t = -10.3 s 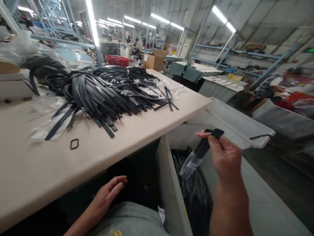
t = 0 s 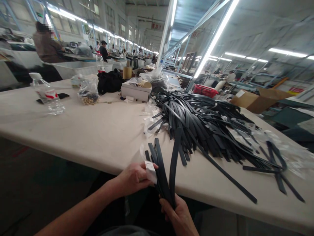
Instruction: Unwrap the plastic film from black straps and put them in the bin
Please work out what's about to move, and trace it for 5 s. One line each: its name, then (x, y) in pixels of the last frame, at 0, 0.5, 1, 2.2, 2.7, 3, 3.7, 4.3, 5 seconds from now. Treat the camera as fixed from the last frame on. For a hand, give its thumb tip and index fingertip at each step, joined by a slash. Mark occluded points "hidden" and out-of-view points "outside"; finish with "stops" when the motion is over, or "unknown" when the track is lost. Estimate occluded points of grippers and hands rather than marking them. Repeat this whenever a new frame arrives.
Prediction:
bunch of black straps: (167, 189) (172, 196) (176, 196) (193, 200) (196, 204) (190, 203) (178, 199) (196, 203) hidden
clear plastic sleeve: (146, 165) (144, 158) (134, 143) (143, 149) (145, 153) (143, 154) (142, 147) (139, 161) (140, 157)
single black strap: hidden hidden (157, 175) (169, 177) (171, 190) (167, 192) (159, 186) (166, 210) (169, 214)
left hand: (154, 181)/(158, 185) (152, 168)/(151, 173) (150, 150)/(150, 150) (154, 162)/(151, 163) (154, 166)/(152, 166) (154, 166)/(151, 168) (144, 161)/(144, 161) (157, 184)/(157, 184) (155, 179)/(155, 184)
right hand: (160, 198)/(159, 199) (166, 204)/(163, 198) (173, 204)/(170, 200) (199, 205)/(180, 199) (198, 211)/(188, 209) (185, 210)/(174, 201) (170, 205)/(164, 199) (179, 205)/(178, 197) unknown

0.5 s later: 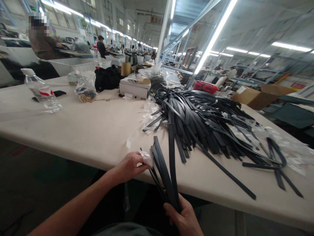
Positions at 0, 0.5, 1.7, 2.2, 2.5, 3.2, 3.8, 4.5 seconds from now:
bunch of black straps: (171, 193) (175, 193) (192, 197) (195, 201) (189, 200) (177, 197) (195, 200) hidden
clear plastic sleeve: (142, 156) (132, 140) (141, 147) (143, 150) (142, 151) (140, 145) (137, 159) (138, 155)
single black strap: hidden (156, 172) (168, 174) (169, 187) (166, 190) (157, 184) (165, 207) (168, 211)
left hand: (151, 166)/(150, 171) (149, 148)/(149, 148) (152, 160)/(150, 161) (153, 164)/(151, 164) (152, 164)/(150, 165) (142, 159)/(142, 159) (156, 182)/(156, 181) (153, 177)/(154, 181)
right hand: (165, 202)/(162, 194) (172, 201)/(169, 197) (198, 202)/(179, 196) (197, 208)/(187, 206) (183, 207)/(173, 198) (168, 202)/(163, 196) (178, 202)/(177, 194) unknown

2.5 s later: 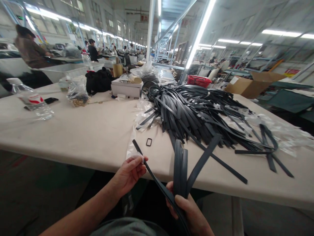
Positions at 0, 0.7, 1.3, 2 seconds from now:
bunch of black straps: (181, 189) (168, 187) (186, 188) hidden
clear plastic sleeve: (132, 147) (130, 141) (129, 155) (130, 151)
single black strap: (157, 182) (149, 177) (157, 198) (159, 201)
left hand: (142, 158)/(141, 160) (132, 154)/(133, 155) (147, 175)/(148, 175) (144, 171)/(146, 175)
right hand: (174, 196)/(166, 189) (159, 193)/(157, 188) (170, 192)/(170, 185) unknown

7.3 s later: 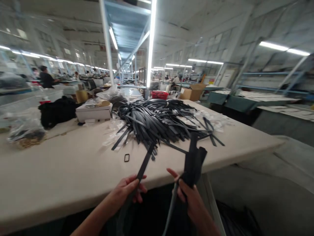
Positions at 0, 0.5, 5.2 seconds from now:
clear plastic sleeve: (171, 210) (173, 219) hidden
single black strap: (125, 213) (173, 219) hidden
left hand: (141, 180)/(146, 179) (171, 205)/(174, 198) (104, 164)/(103, 166)
right hand: (179, 177)/(170, 173) (173, 180)/(168, 179) unknown

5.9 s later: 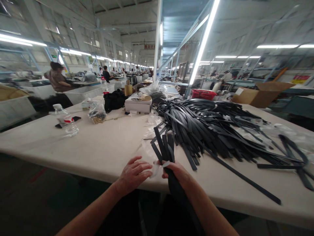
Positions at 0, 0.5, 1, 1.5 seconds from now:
bunch of black straps: (170, 164) (170, 162) (176, 160) (182, 159)
clear plastic sleeve: (156, 168) (156, 175) (157, 183) (159, 179)
left hand: (147, 173)/(152, 175) (158, 174)/(160, 177) (158, 200)/(160, 199) (163, 199)/(162, 205)
right hand: (161, 162)/(158, 163) (160, 164)/(157, 165) (166, 160)/(163, 160) (173, 161)/(169, 161)

